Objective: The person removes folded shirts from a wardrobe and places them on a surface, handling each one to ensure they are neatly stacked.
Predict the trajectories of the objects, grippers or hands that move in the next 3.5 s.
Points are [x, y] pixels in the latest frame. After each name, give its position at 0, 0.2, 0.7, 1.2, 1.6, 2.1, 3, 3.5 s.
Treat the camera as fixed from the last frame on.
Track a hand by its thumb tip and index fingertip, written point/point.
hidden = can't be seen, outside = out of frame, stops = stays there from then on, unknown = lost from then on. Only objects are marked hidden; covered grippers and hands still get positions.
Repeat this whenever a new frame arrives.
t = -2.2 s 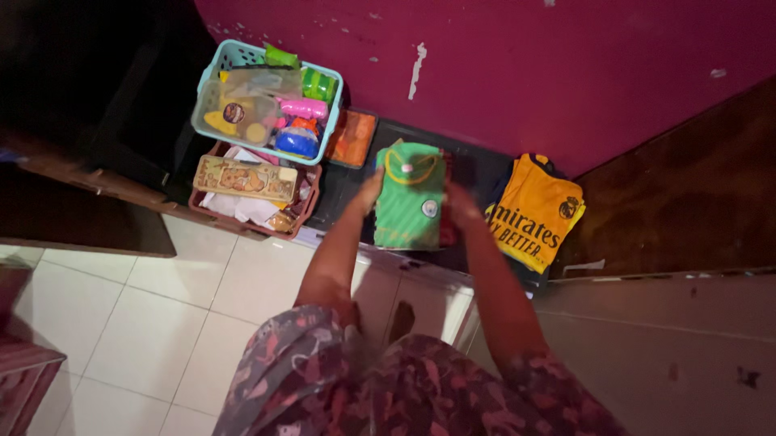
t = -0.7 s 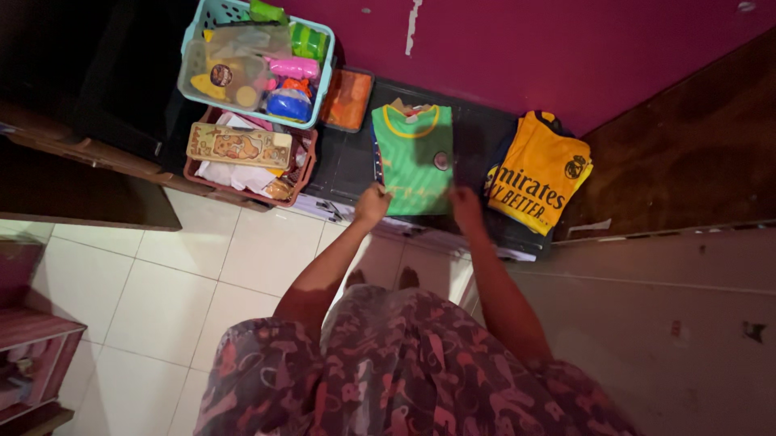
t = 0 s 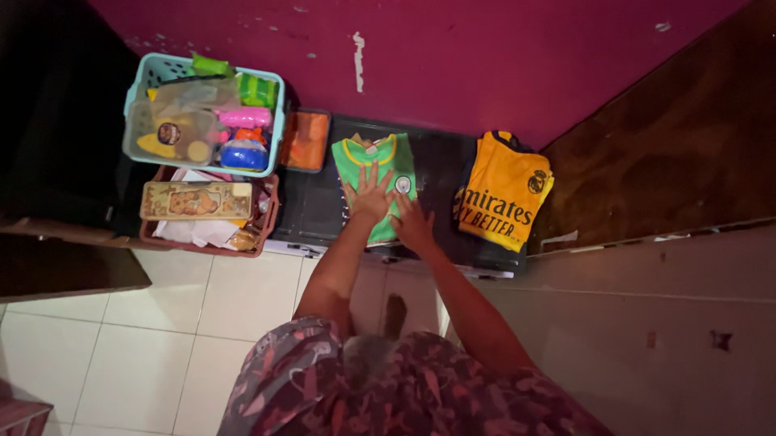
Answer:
green jersey with yellow collar: [377, 188] [376, 189] [406, 216] stops
orange Emirates jersey with black collar: [506, 191] [506, 191] [513, 197] [514, 202] [524, 223] [571, 221] [560, 180] [550, 184]
left hand: [395, 192]/[391, 169] [401, 196]/[400, 171] [468, 230]/[460, 217] [493, 209]/[511, 229] [518, 210]/[531, 218] [572, 193]/[579, 176] [604, 114]/[592, 106] [529, 79]/[553, 54]
right hand: [390, 218]/[397, 194] [402, 215]/[404, 200] [508, 240]/[515, 230] [529, 236]/[528, 231] [579, 243]/[553, 233] [627, 224]/[625, 209] [651, 186]/[666, 169] [689, 148]/[708, 152]

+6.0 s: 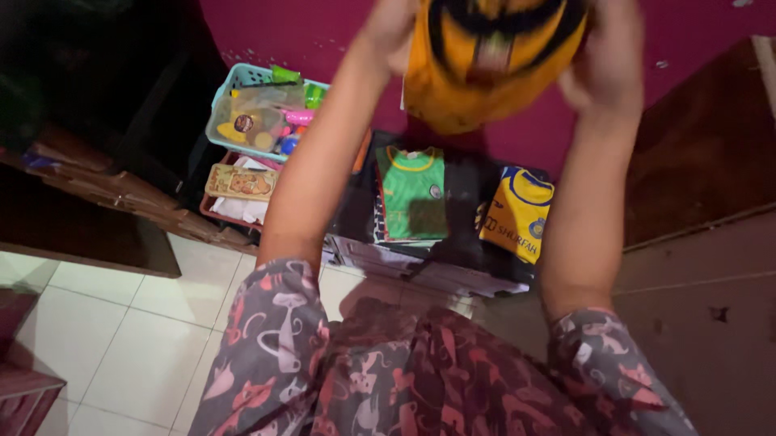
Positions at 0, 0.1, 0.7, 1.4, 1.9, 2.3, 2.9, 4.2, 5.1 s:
orange Emirates jersey with black collar: [485, 67] [465, 127] [416, 202] [421, 194] [417, 210] [419, 206] [417, 193] [419, 206] [413, 198]
left hand: [458, 3]/[474, 14] [453, 71]/[464, 81] [416, 226]/[427, 229] [421, 155]/[427, 154] [397, 160]/[395, 160] [396, 161]/[388, 160] [396, 191]/[391, 200] [398, 155]/[397, 154] [396, 198]/[383, 188]

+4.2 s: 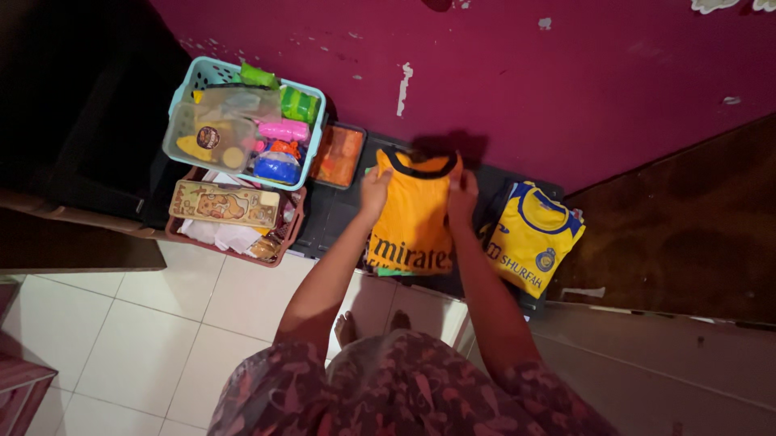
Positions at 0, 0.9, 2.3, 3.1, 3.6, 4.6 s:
orange Emirates jersey with black collar: [413, 214] [406, 211] [395, 226] stops
yellow Shurfah jersey with blue trim: [536, 240] [536, 240] [548, 245] [493, 299] [526, 313] [597, 321]
left hand: [389, 171]/[388, 167] [384, 234]/[369, 219] [501, 253]/[497, 246] [501, 277]/[499, 268] [553, 287]/[548, 276] [704, 268]/[719, 262]
right hand: [453, 176]/[455, 174] [442, 248]/[451, 238] [528, 276]/[532, 268] [519, 290]/[530, 288] [550, 315]/[554, 310] [685, 363]/[689, 353]

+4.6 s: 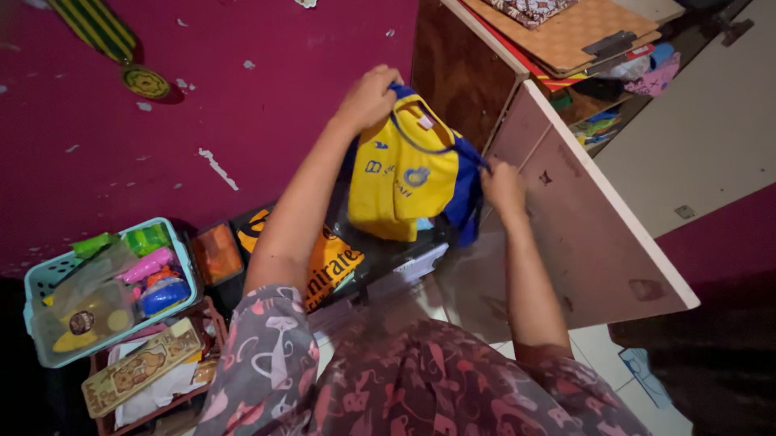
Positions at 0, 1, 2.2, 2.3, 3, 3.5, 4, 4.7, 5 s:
yellow Shurfah jersey with blue trim: [406, 170] [427, 147] [381, 143] [368, 147] [266, 148] [259, 184] [280, 242] [300, 239] [304, 237]
left hand: [394, 90]/[400, 83] [373, 77]/[385, 67] [337, 39]/[357, 37] [321, 47]/[341, 40] [176, 59]/[221, 58] [242, 159]/[260, 164] [305, 247]/[316, 251] [265, 229]/[278, 233] [270, 221]/[267, 223]
right hand: [481, 165]/[481, 159] [509, 109]/[508, 107] [443, 51]/[437, 47] [422, 55]/[416, 54] [288, 27]/[270, 35] [291, 149]/[288, 148] [330, 245]/[326, 250] [317, 221]/[311, 217] [328, 207]/[328, 205]

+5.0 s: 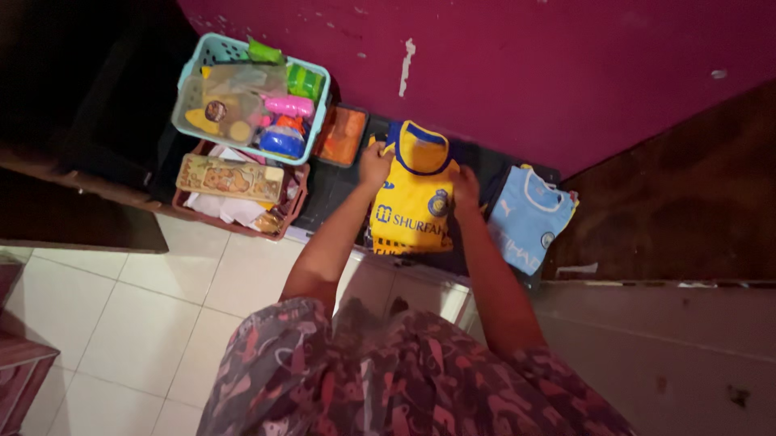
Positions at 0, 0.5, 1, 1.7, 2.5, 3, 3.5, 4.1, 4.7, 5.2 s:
yellow Shurfah jersey with blue trim: [415, 194] [416, 198] [416, 180] [421, 181] [410, 187] [415, 183] [414, 172] [413, 175] [412, 184] [407, 186]
left hand: [393, 154]/[387, 152] [397, 157]/[385, 163] [382, 190]/[383, 198] [399, 217]/[393, 226] [438, 210]/[436, 184] [403, 199]/[382, 195] [376, 209]/[382, 227] [383, 211]/[390, 222] [402, 221]/[394, 195] [436, 230]/[439, 204]
right hand: [452, 173]/[452, 168] [452, 176]/[454, 172] [453, 197]/[448, 204] [460, 221]/[463, 227] [450, 215]/[463, 205] [453, 226]/[446, 227] [444, 216]/[429, 219] [437, 216]/[432, 218] [436, 233]/[452, 215] [438, 238]/[437, 222]

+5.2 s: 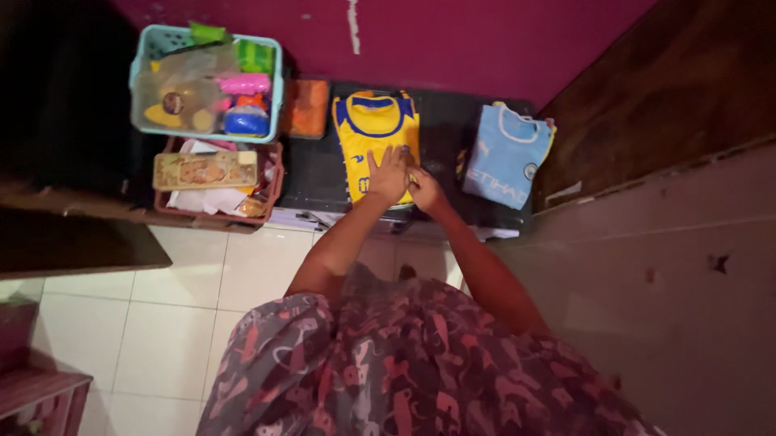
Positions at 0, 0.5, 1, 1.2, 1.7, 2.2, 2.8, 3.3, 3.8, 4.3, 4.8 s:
yellow Shurfah jersey with blue trim: [378, 148] [375, 166] stops
light blue Etihad jersey: [508, 155] [506, 153] [504, 154] [490, 174] [506, 188] [511, 178] [530, 162] [508, 150] [481, 136] [470, 103] [425, 79]
left hand: [407, 175]/[404, 148] [472, 164]/[472, 167] [479, 165]/[474, 169] [486, 156]/[492, 162] [507, 159]/[516, 168] [523, 145]/[530, 136] [520, 127]/[526, 114] [525, 108]/[508, 101] [466, 70]/[480, 52] [367, 2]/outside outside
right hand: [411, 183]/[406, 167] [482, 191]/[486, 179] [513, 175]/[513, 174] [501, 181]/[497, 180] [550, 179]/[537, 172] [561, 173]/[562, 168] [608, 175]/[613, 160] [566, 171]/[558, 184] [598, 133]/[597, 128] [571, 60]/[586, 56] outside

